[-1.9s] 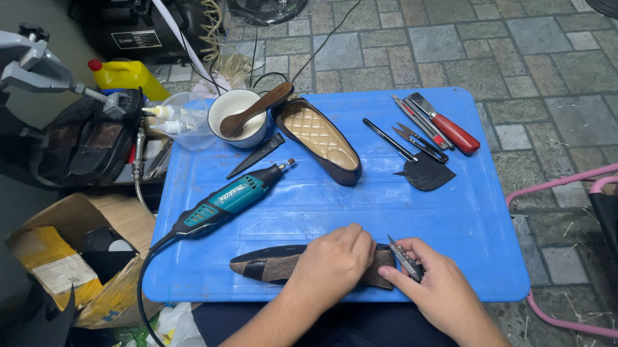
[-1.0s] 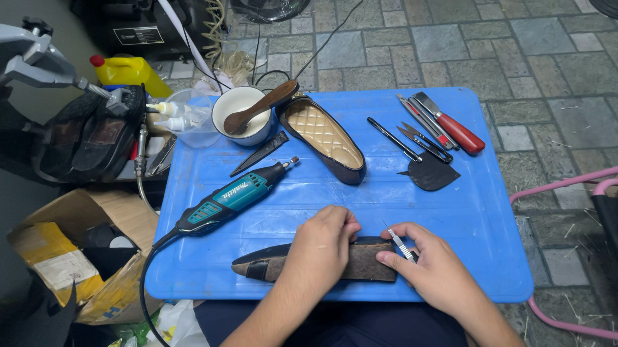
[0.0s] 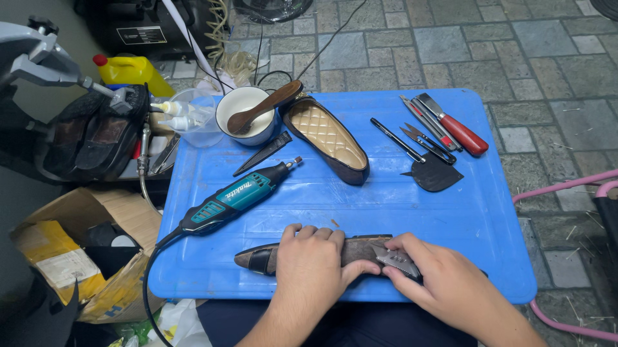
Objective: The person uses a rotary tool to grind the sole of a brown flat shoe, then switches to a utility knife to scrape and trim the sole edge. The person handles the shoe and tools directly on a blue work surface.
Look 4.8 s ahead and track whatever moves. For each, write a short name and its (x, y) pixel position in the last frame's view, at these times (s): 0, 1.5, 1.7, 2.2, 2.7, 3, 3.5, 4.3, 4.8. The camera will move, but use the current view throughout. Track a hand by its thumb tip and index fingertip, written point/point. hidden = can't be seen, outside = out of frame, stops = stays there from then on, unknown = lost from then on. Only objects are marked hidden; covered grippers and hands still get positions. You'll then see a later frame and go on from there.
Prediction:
left hand: (379, 272)/(334, 251) (366, 262)/(342, 238) (367, 262)/(342, 242) (360, 252)/(341, 239) (358, 250)/(339, 239) (357, 249)/(339, 238) (361, 250)/(339, 241) (366, 263)/(342, 238) (361, 254)/(342, 238)
right hand: (389, 274)/(391, 245) (374, 269)/(377, 244) (373, 271)/(377, 246) (375, 267)/(379, 243) (371, 269)/(379, 244) (371, 268)/(379, 244) (373, 268)/(384, 247) (374, 272)/(377, 250) (372, 267)/(376, 241)

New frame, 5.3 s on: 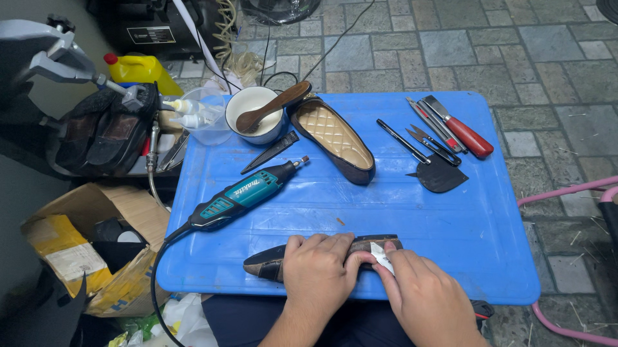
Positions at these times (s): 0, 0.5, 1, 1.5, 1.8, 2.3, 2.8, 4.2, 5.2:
utility knife with red and black handle: (425, 279) (423, 283) (433, 282) (430, 262) (429, 258) (428, 278) (436, 269) (426, 255) (426, 261)
left hand: (367, 250)/(350, 237) (367, 249)/(349, 237) (377, 262)/(349, 238) (374, 263)/(350, 237) (372, 257)/(350, 237) (370, 251)/(350, 236) (378, 262)/(350, 242) (375, 260)/(370, 251) (372, 247)/(364, 246)
right hand: (378, 269)/(391, 256) (380, 271)/(390, 247) (387, 279)/(396, 254) (383, 273)/(383, 250) (381, 270)/(383, 247) (380, 270)/(392, 254) (391, 272)/(390, 246) (390, 249)/(388, 243) (390, 252)/(388, 244)

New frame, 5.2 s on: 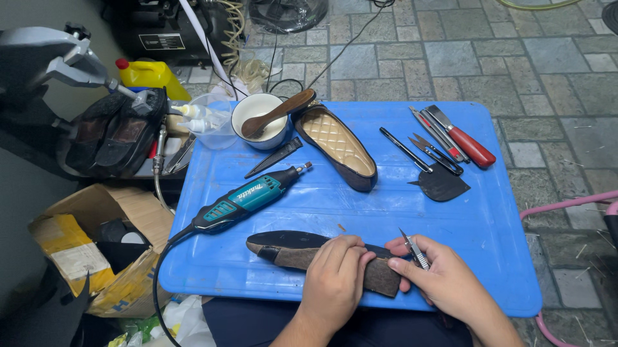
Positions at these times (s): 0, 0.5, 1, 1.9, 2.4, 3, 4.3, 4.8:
left hand: (372, 253)/(364, 252) (365, 251)/(361, 252) (354, 244)/(355, 229) (362, 260)/(346, 236) (361, 260)/(347, 236) (360, 261)/(348, 236) (369, 259)/(352, 238) (367, 256)/(350, 237)
right hand: (390, 259)/(389, 251) (388, 260)/(389, 252) (391, 259)/(390, 253) (381, 278)/(383, 250) (399, 275)/(397, 244) (382, 273)/(379, 246) stops

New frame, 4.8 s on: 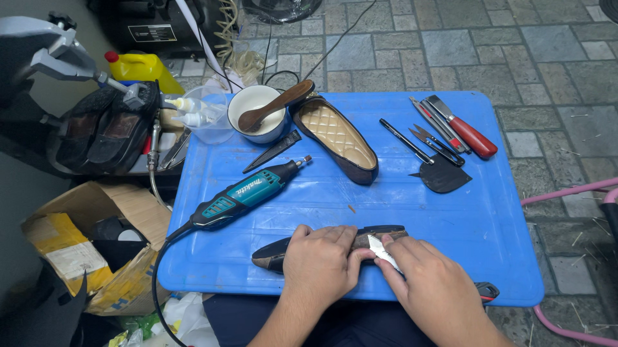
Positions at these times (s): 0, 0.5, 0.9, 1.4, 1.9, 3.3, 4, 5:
utility knife with red and black handle: (428, 267) (425, 273) (420, 276) (418, 280) (431, 275) (421, 274) (421, 279) (420, 246)
left hand: (369, 250)/(352, 231) (364, 247)/(352, 232) (362, 247)/(351, 231) (366, 244)/(349, 232) (375, 259)/(352, 232) (364, 244)/(346, 240) (367, 246)/(346, 242) (367, 241)/(366, 236)
right hand: (380, 265)/(385, 239) (380, 263)/(386, 239) (377, 264)/(387, 241) (377, 265)/(390, 245) (388, 275)/(393, 248) (376, 260)/(388, 241) (381, 265)/(390, 240) (384, 238)/(390, 230)

